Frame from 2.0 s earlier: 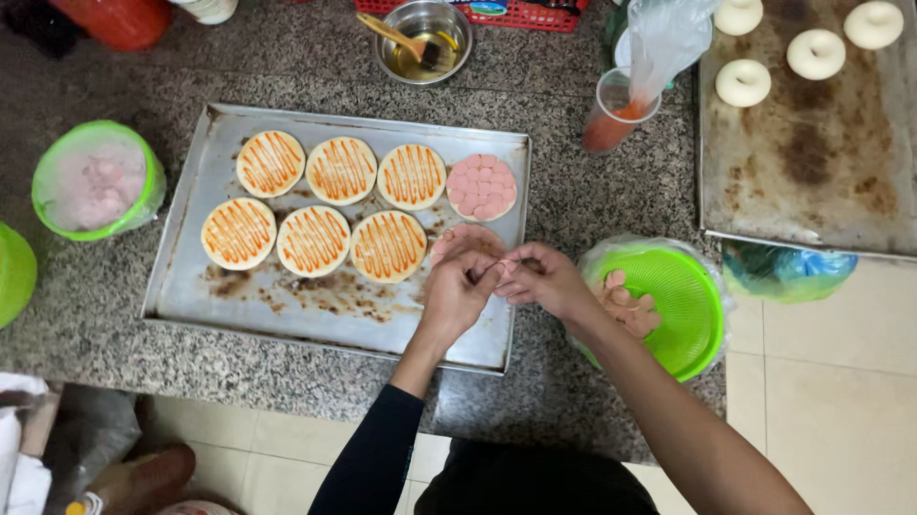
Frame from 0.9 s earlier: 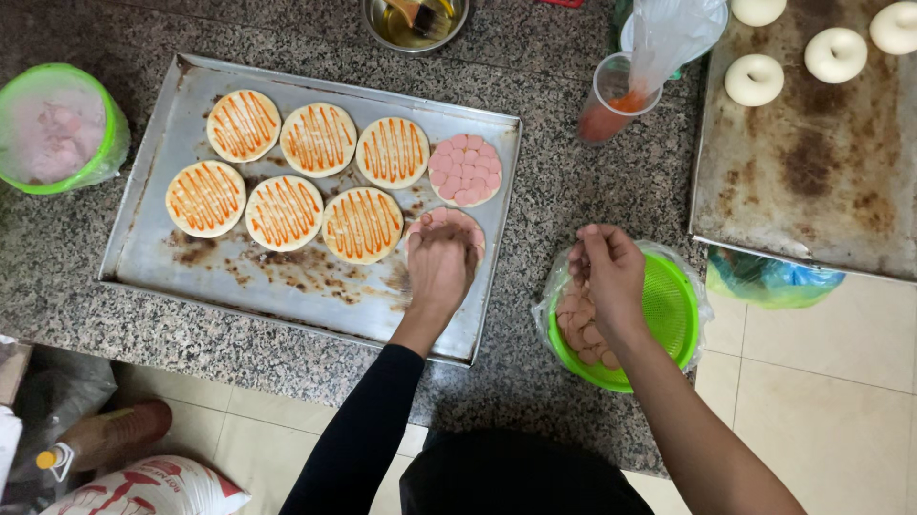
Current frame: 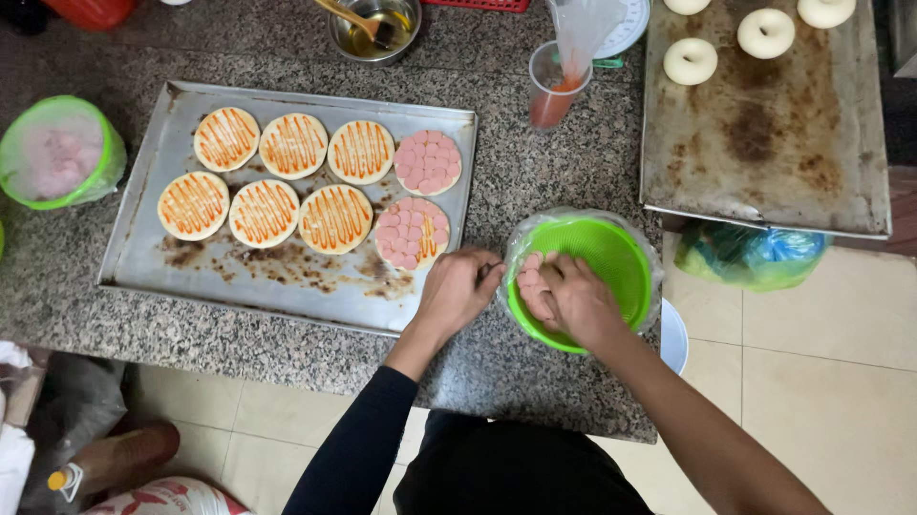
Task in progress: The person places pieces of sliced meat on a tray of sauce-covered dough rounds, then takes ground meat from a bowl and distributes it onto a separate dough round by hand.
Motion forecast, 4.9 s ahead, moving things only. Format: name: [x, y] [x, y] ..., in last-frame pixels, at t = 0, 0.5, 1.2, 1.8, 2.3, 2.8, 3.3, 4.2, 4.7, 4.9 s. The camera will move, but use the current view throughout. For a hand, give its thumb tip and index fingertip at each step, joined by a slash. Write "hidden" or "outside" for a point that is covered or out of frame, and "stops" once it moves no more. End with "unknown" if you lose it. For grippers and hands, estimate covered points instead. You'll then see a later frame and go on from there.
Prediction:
handful of pink sausage slices: [543, 290] [543, 302] [573, 327] outside outside outside outside [418, 228] [471, 205] [469, 202]
left hand: [500, 269]/[496, 264] [488, 307]/[483, 299] [445, 411]/[443, 400] outside outside outside [256, 469]/[262, 461] [353, 255]/[349, 262] [436, 255]/[433, 253] [433, 250]/[426, 248]
right hand: [543, 298]/[543, 270] [547, 292]/[534, 268] [562, 259]/[557, 274] outside outside outside [304, 412]/[292, 422] [426, 205]/[421, 205] [477, 200]/[473, 196] [475, 200]/[469, 202]

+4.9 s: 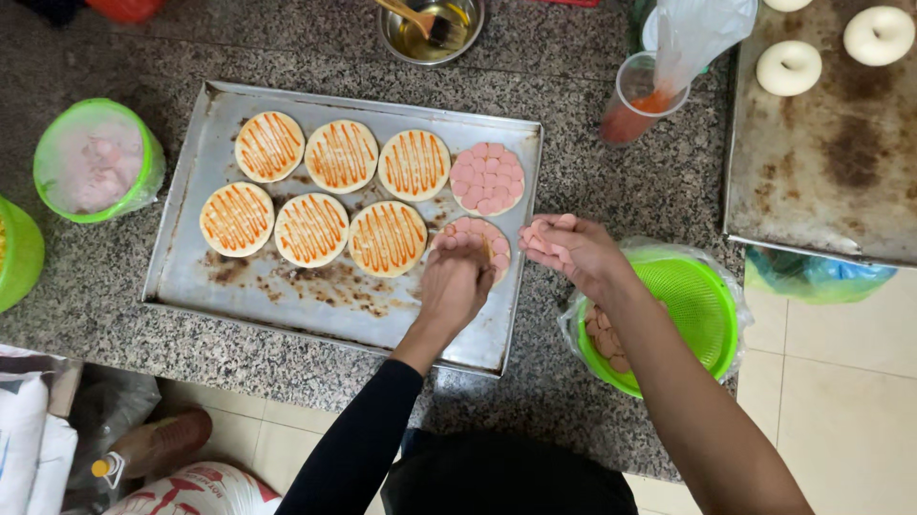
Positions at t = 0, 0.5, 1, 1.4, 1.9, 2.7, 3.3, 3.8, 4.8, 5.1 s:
handful of pink sausage slices: [546, 240] [543, 245] [515, 256] [509, 264] [527, 259] [521, 262] [523, 255] [536, 243] [509, 263] [510, 259]
left hand: [491, 274]/[484, 272] [490, 273]/[482, 268] [486, 267]/[485, 253] [476, 265]/[463, 267] [484, 288]/[476, 291] [478, 276]/[469, 279] [468, 239]/[467, 234] [486, 239]/[481, 237] [488, 248]/[490, 242] [479, 241]/[476, 236]
right hand: [539, 224]/[530, 223] [538, 222]/[533, 222] [515, 234]/[513, 233] [507, 243]/[505, 243] [529, 235]/[522, 235] [516, 245]/[514, 242] [525, 238]/[514, 242] [531, 229]/[523, 224] [507, 251]/[496, 248] [506, 249]/[497, 243]

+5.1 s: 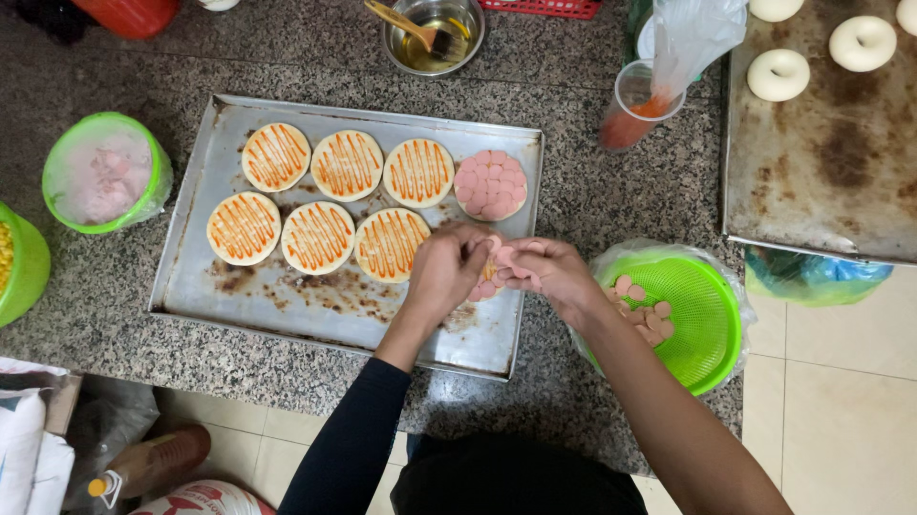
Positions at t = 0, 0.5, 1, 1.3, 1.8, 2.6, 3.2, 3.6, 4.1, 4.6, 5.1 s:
handful of pink sausage slices: [516, 263] [543, 252] [545, 252] [540, 253] [534, 263] [540, 253] [533, 255] [515, 260] [425, 236] [443, 194] [454, 141]
pink sausage slice: hidden hidden hidden hidden hidden hidden hidden hidden [400, 226] [361, 163] [395, 117]
left hand: [487, 245]/[484, 241] [494, 261]/[492, 257] [490, 250]/[486, 231] [515, 256]/[515, 245] [518, 265]/[517, 253] [487, 272]/[484, 272] [471, 257]/[471, 258] [425, 248]/[426, 245] [391, 228]/[387, 225] [359, 160]/[360, 165] [400, 115]/[398, 123]
right hand: [512, 253]/[503, 248] [547, 232]/[533, 231] [567, 218]/[526, 233] [559, 217]/[522, 228] [534, 224]/[508, 232] [543, 232]/[534, 230] [537, 233]/[520, 237] [509, 245]/[503, 235] [414, 228]/[412, 224] [437, 180]/[433, 186] [452, 122]/[441, 135]

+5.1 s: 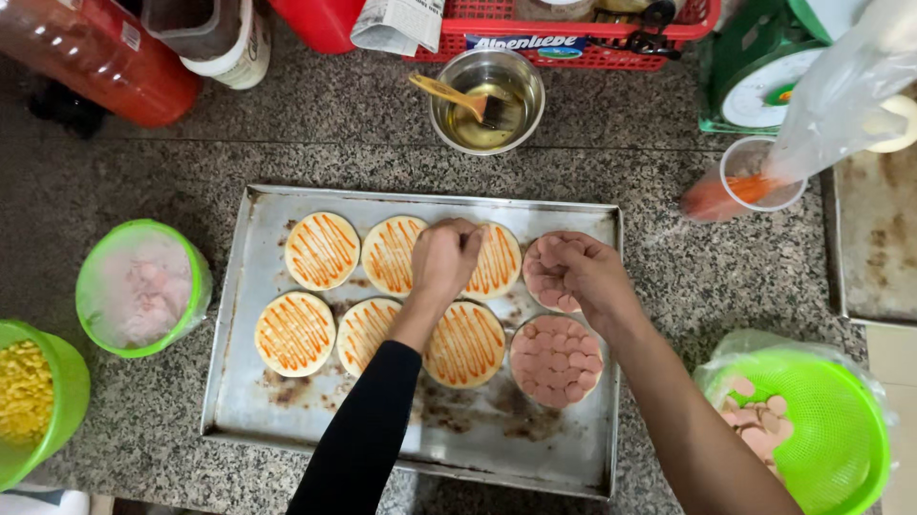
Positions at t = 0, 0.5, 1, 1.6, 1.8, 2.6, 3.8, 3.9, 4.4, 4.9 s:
handful of pink sausage slices: [552, 260] [553, 258] [527, 260] [527, 264] [532, 263] [538, 263] [538, 268] [539, 268] [539, 269] [521, 280]
pink sausage slice: hidden hidden hidden [455, 247] [479, 242] [481, 241] [486, 249] stops
left hand: [482, 230]/[477, 235] [493, 226]/[479, 234] [504, 229]/[495, 234] [464, 242]/[454, 253] [484, 246]/[481, 242] [486, 239]/[476, 242] [460, 256]/[457, 261] [478, 261]/[476, 261] [486, 263]/[476, 270] [499, 272]/[493, 274]
right hand: [549, 239]/[535, 253] [550, 240]/[540, 247] [536, 253]/[525, 244] [520, 258]/[513, 253] [527, 255]/[524, 248] [539, 245]/[528, 252] [540, 257]/[530, 260] [543, 260]/[533, 261] [544, 258]/[533, 262] [519, 272]/[509, 268]

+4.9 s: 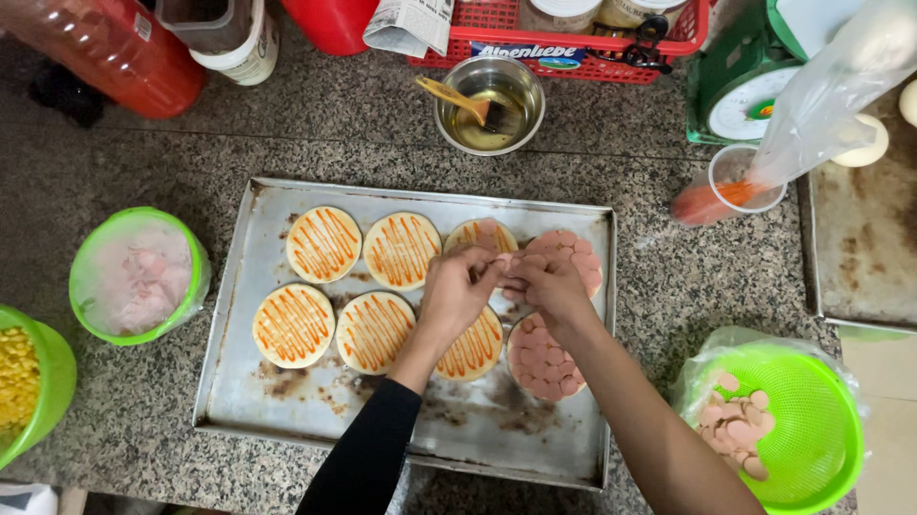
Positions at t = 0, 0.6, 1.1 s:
left hand: [499, 261]/[492, 263] [484, 269]/[475, 269] [482, 262]/[472, 264]
right hand: [516, 264]/[506, 260] [541, 258]/[527, 262] [539, 257]/[518, 263]

